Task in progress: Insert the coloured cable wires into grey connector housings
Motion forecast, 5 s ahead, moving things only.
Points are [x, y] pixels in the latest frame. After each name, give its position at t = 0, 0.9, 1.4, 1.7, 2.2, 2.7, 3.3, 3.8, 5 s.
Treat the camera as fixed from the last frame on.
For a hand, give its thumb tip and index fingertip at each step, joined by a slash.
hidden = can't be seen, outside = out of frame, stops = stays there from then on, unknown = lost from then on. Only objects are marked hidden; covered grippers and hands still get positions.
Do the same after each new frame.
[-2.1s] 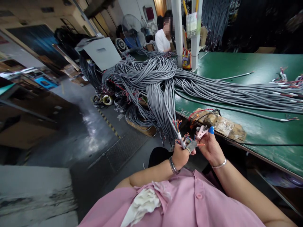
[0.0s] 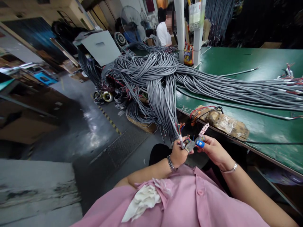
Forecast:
grey cable ends with coloured wires: [182, 141] [183, 142] [180, 142] [178, 141] [178, 141] [176, 138] [183, 136] [179, 139] [180, 138]
left hand: [197, 144]/[193, 149] [195, 145]/[192, 148] [196, 145]/[192, 149] [194, 143]/[191, 149] [195, 145]/[192, 151] [192, 139]/[191, 146] [200, 138]/[197, 147] [196, 141]/[193, 148] [195, 139]/[193, 147]
right hand: [197, 143]/[197, 143] [196, 144]/[198, 145] [195, 144]/[197, 144] [195, 142]/[196, 141] [195, 142]/[197, 144] [211, 129]/[204, 133] [211, 124]/[200, 129] [215, 125]/[200, 128] [216, 124]/[204, 127]

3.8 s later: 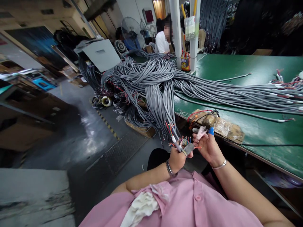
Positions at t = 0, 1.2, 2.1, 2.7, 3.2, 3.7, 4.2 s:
left hand: [193, 144]/[191, 152] [192, 142]/[191, 150] [194, 151]/[191, 156] [195, 153]/[194, 158] [190, 144]/[191, 151] [194, 150]/[192, 155] [194, 150]/[192, 156]
right hand: [211, 128]/[198, 132] [212, 127]/[201, 130] [194, 145]/[192, 148] [193, 145]/[192, 148] [194, 143]/[195, 145] [192, 144]/[193, 148] [191, 145]/[191, 147]

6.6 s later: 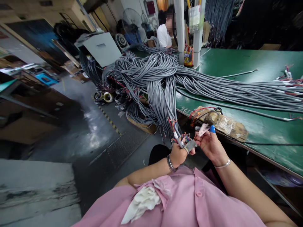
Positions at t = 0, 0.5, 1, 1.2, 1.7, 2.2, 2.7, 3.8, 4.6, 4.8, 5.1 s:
grey cable ends with coloured wires: [178, 139] [180, 135] [187, 137] [185, 138] [178, 140] [177, 141] [198, 162] [179, 158] [187, 151] [190, 152] [185, 159]
left hand: [196, 141]/[194, 148] [195, 135]/[193, 140] [199, 139]/[195, 141] [198, 140]/[193, 142] [193, 141]/[189, 145] [192, 144]/[191, 140] [198, 161]/[199, 153] [170, 160]/[173, 151] [193, 153]/[190, 142] [193, 159]/[193, 146] [187, 164]/[185, 161]
right hand: [212, 126]/[201, 131] [209, 127]/[203, 132] [208, 125]/[202, 127] [214, 125]/[203, 128] [215, 131]/[209, 134] [214, 137]/[210, 138] [203, 165]/[201, 153] [199, 167]/[197, 160] [185, 163]/[189, 160] [187, 160]/[188, 157] [192, 163]/[189, 160]

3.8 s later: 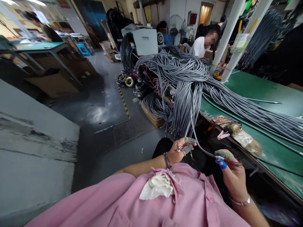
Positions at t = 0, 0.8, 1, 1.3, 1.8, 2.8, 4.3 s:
grey cable ends with coloured wires: [201, 149] [209, 146] [210, 148] [205, 152] [197, 136] [204, 141] [205, 140]
left hand: [193, 147]/[196, 142] [213, 149]/[211, 140] [210, 154]/[212, 145] [206, 156]/[203, 154] [187, 126]/[189, 126] [212, 145]/[206, 147] [214, 147]/[206, 147]
right hand: [219, 161]/[217, 155] [206, 154]/[209, 153] [208, 152]/[208, 151] [211, 157]/[208, 154] [213, 157]/[209, 152] [213, 146]/[210, 147] [214, 143]/[212, 145]

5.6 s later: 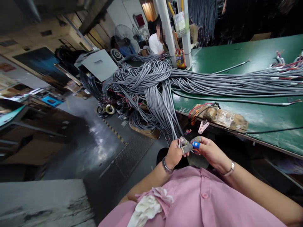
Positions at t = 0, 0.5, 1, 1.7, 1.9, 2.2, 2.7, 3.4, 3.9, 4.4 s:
grey cable ends with coloured wires: [181, 144] [184, 145] [179, 140] [187, 134] [187, 134] [186, 136] [186, 135] [185, 139] [189, 139] [186, 141]
left hand: [193, 145]/[189, 153] [195, 149]/[189, 154] [192, 142]/[187, 149] [200, 138]/[196, 144] [200, 139]/[195, 144] [199, 141]/[194, 147] [200, 135]/[196, 144] [198, 139]/[195, 146] [201, 138]/[197, 144] [198, 139]/[196, 145]
right hand: [193, 144]/[194, 145] [198, 137]/[198, 140] [206, 132]/[198, 137] [207, 121]/[199, 125] [209, 121]/[199, 125] [212, 121]/[200, 126] [207, 121]/[201, 126] [208, 122]/[200, 124] [208, 122]/[198, 128] [211, 121]/[202, 126]

